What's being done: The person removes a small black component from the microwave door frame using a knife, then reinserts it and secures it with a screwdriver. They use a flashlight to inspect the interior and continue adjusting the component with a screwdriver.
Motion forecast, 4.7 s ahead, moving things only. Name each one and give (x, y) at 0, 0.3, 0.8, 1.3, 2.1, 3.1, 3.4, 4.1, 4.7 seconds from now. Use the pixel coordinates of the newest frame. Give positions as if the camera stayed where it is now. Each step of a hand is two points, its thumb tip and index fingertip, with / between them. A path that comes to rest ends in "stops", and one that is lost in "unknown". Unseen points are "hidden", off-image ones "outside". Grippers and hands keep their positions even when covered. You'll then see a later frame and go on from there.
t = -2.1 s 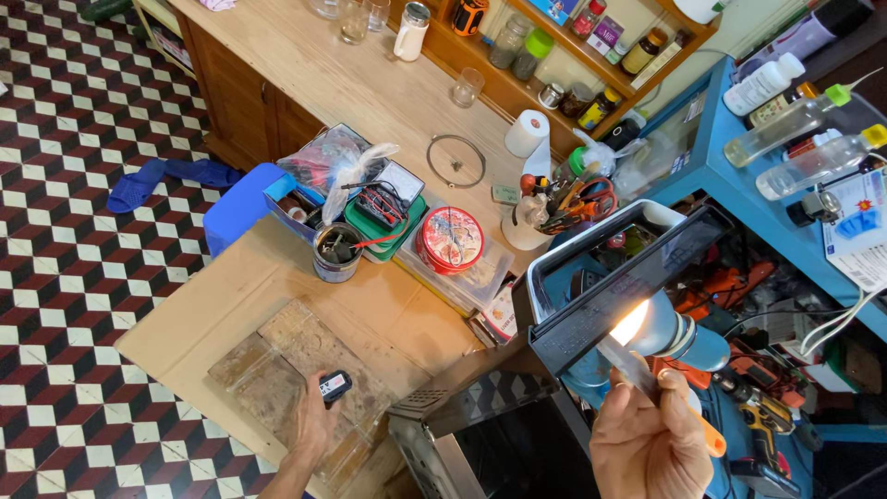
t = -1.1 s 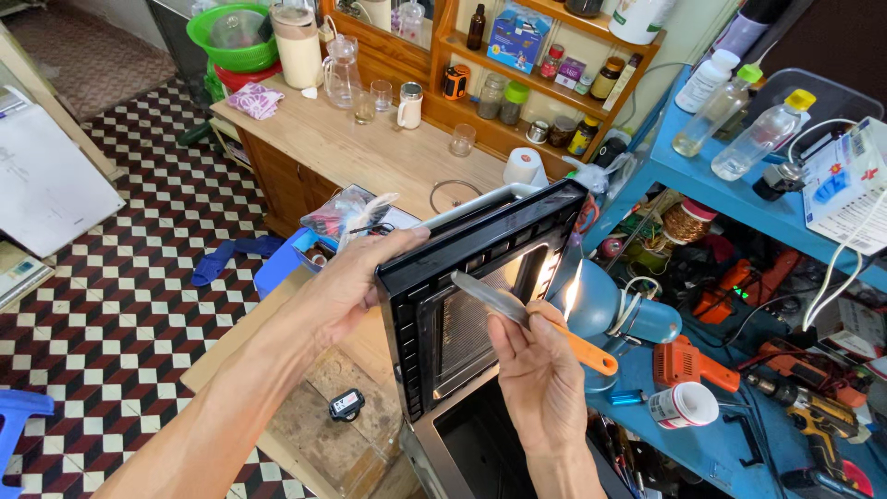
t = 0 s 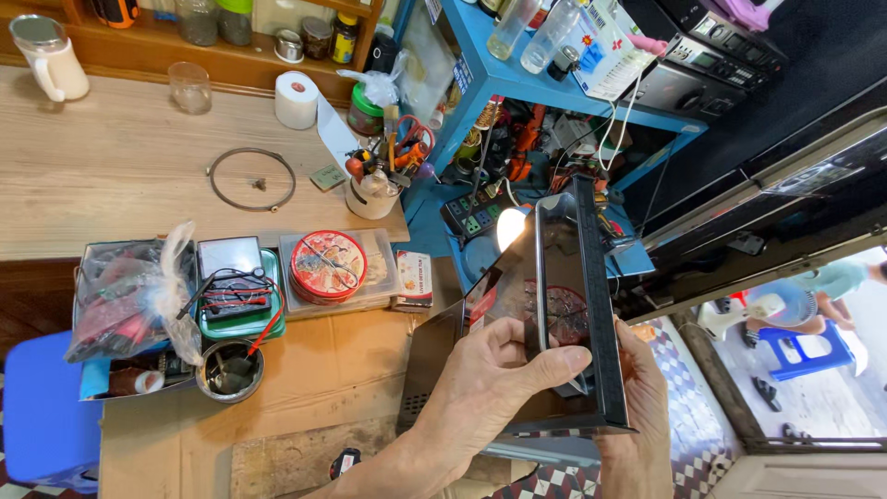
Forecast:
orange-handled knife: hidden hidden hidden hidden (646, 374) (683, 372) (682, 367) (693, 380) (708, 355)
left hand: (574, 354)/(559, 348) (553, 340)/(543, 335) (550, 341)/(537, 339) (576, 335)/(523, 257) (579, 371)/(541, 302) (601, 349)/(524, 260) (594, 336)/(518, 241) (580, 307)/(526, 252) (642, 355)/(586, 303)
right hand: (623, 329)/(607, 317) (616, 325)/(598, 314) (613, 327)/(595, 317) (615, 325)/(599, 315) (617, 345)/(606, 338) (630, 344)/(616, 332) (632, 340)/(619, 330) (632, 345)/(619, 333) (646, 323)/(630, 315)

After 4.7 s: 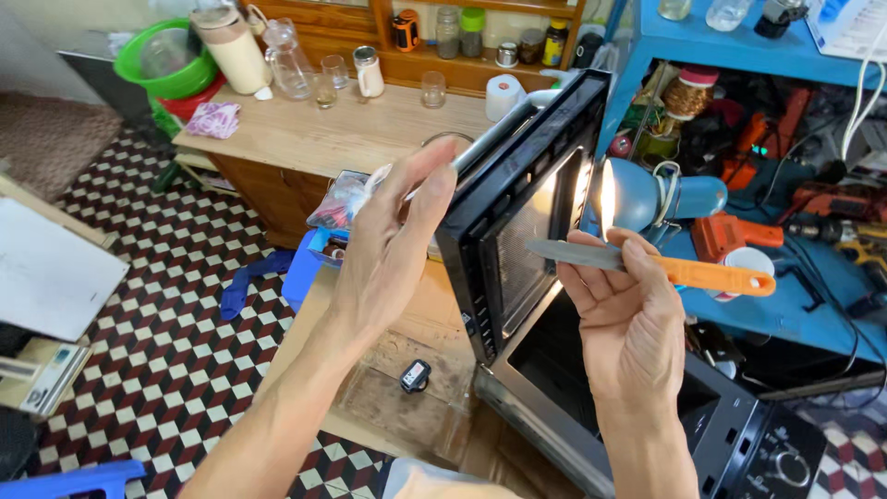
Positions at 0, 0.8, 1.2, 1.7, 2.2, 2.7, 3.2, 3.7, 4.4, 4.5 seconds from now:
orange-handled knife: (649, 266) (760, 386) (746, 405) (727, 376) (784, 316) (575, 389) (553, 392) stops
small black headlamp flashlight with gold rim: (416, 376) (416, 376) (416, 376) (417, 380) (454, 421) (552, 401) (535, 419) (548, 380) (549, 231) (546, 228)
left hand: (444, 176)/(452, 143) (551, 238)/(533, 196) (455, 303)/(406, 283) (435, 376)/(413, 361) (496, 396)/(465, 396) (607, 384)/(562, 374) (506, 416)/(531, 380) (543, 367)/(530, 338) (609, 230)/(569, 212) (606, 225)/(568, 210)
right hand: (637, 249)/(619, 236) (727, 373)/(711, 349) (708, 395)/(692, 383) (697, 359)/(677, 368) (759, 316)/(744, 314) (586, 397)/(580, 387) (563, 377)/(565, 373) (532, 365)/(544, 362) (599, 308)/(589, 292) (584, 313)/(572, 307)

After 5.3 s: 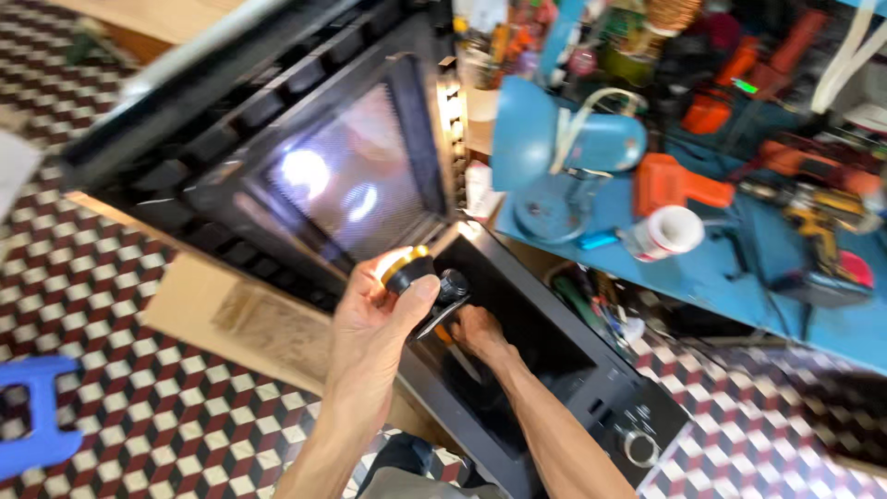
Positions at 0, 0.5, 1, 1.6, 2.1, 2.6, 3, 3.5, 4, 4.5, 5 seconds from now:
small black headlamp flashlight with gold rim: (423, 284) (542, 335) (613, 349) (656, 328) (717, 316) (703, 297) (702, 265) (721, 273) (707, 253) stops
black plastic door latch with two hooks: (735, 249) (735, 249) (735, 249) (737, 266) (809, 403) (759, 497) (769, 489) (853, 468) (715, 363) (558, 258) (505, 275)
left hand: (424, 287)/(415, 262) (549, 329)/(548, 312) (622, 327)/(628, 318) (699, 314)/(688, 296) (762, 349)/(773, 280) (740, 324)/(745, 274) (773, 286)/(731, 247) (794, 300)/(756, 279) (688, 360)/(693, 343) (498, 305)/(501, 282) (451, 334)/(459, 311)
right hand: (446, 314)/(451, 311) (556, 370)/(581, 326) (685, 357)/(687, 333) (742, 273)/(757, 276) (802, 422)/(800, 423) outside outside outside/(867, 488) (780, 389)/(759, 355) (672, 286)/(647, 261) (585, 285)/(573, 267)

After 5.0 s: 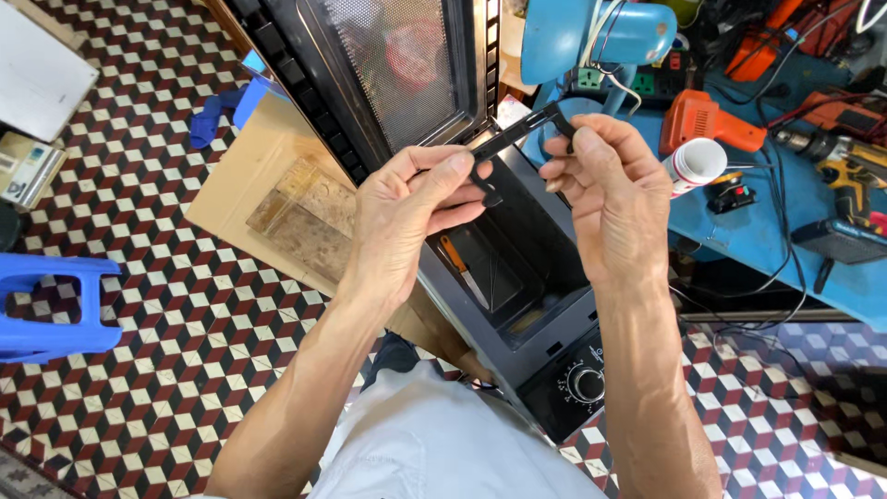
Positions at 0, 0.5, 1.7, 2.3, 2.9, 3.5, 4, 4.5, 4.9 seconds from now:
black plastic door latch with two hooks: (516, 134) (457, 125) (435, 126) (427, 121) (419, 102) (396, 86) (388, 84) (383, 95) (392, 96)
left hand: (457, 161)/(467, 156) (401, 151)/(421, 139) (384, 149)/(399, 139) (388, 153)/(392, 135) (375, 142)/(378, 120) (365, 140)/(355, 104) (358, 143)/(353, 113) (350, 149)/(346, 123) (352, 148)/(351, 122)
right hand: (590, 139)/(581, 124) (539, 124)/(523, 114) (482, 81)/(467, 71) (478, 86)/(464, 76) (473, 75)/(458, 62) (480, 59)/(452, 46) (490, 56)/(454, 51) (478, 76)/(445, 72) (484, 69)/(451, 74)

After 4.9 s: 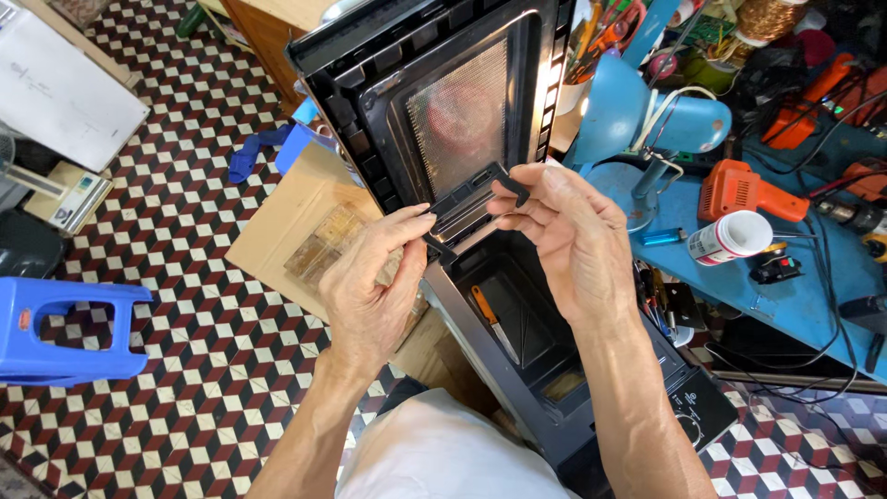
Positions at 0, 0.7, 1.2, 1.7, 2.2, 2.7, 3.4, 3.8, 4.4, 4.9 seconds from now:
black plastic door latch with two hooks: (464, 194) (478, 181) (504, 174) (494, 176) (463, 178) (479, 156) (464, 93) (476, 24) (468, 3) (472, 6)
left hand: (422, 239)/(425, 219) (433, 227)/(439, 204) (460, 221)/(466, 197) (454, 221)/(456, 198) (430, 219)/(414, 176) (444, 198)/(425, 149) (405, 140)/(403, 98) (410, 68)/outside (406, 17)/outside (401, 7)/outside
right hand: (556, 174)/(521, 173) (564, 161)/(528, 160) (584, 159)/(553, 152) (557, 164)/(540, 151) (527, 161)/(509, 146) (547, 147)/(528, 129) (531, 98)/(516, 86) (543, 32)/(533, 12) (529, 5)/outside (536, 0)/outside

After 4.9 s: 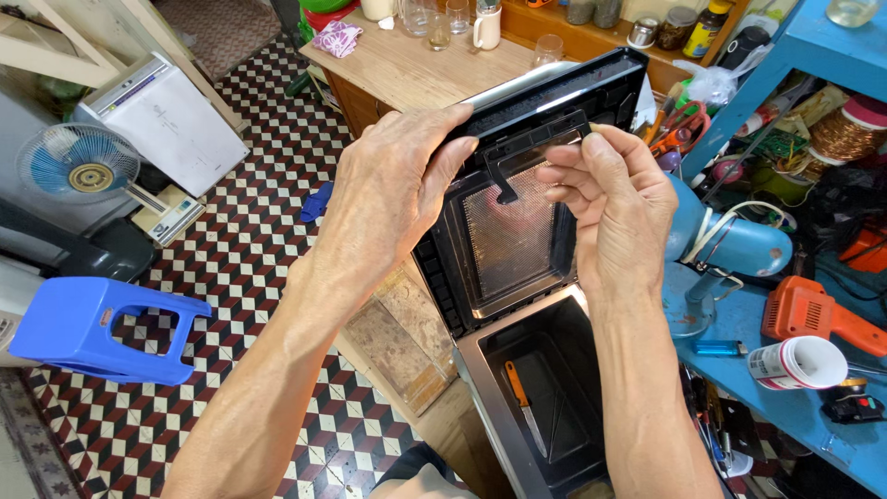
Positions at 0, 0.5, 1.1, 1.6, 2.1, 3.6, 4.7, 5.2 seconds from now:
black plastic door latch with two hooks: (536, 140) (533, 124) (530, 130) (527, 145) (524, 144) (515, 123) (535, 110) (540, 104)
left hand: (471, 148)/(469, 105) (474, 144)/(464, 111) (468, 148)/(476, 121) (484, 178)/(486, 135) (483, 164)/(490, 129) (514, 170)/(477, 101) (427, 153)/(419, 119) (429, 149)/(413, 137)
right hand: (597, 143)/(592, 133) (598, 122)/(595, 113) (589, 99)/(590, 102) (585, 107)/(585, 112) (581, 114)/(582, 116) (581, 97)/(577, 100) (584, 82)/(560, 112) (583, 69)/(561, 106)

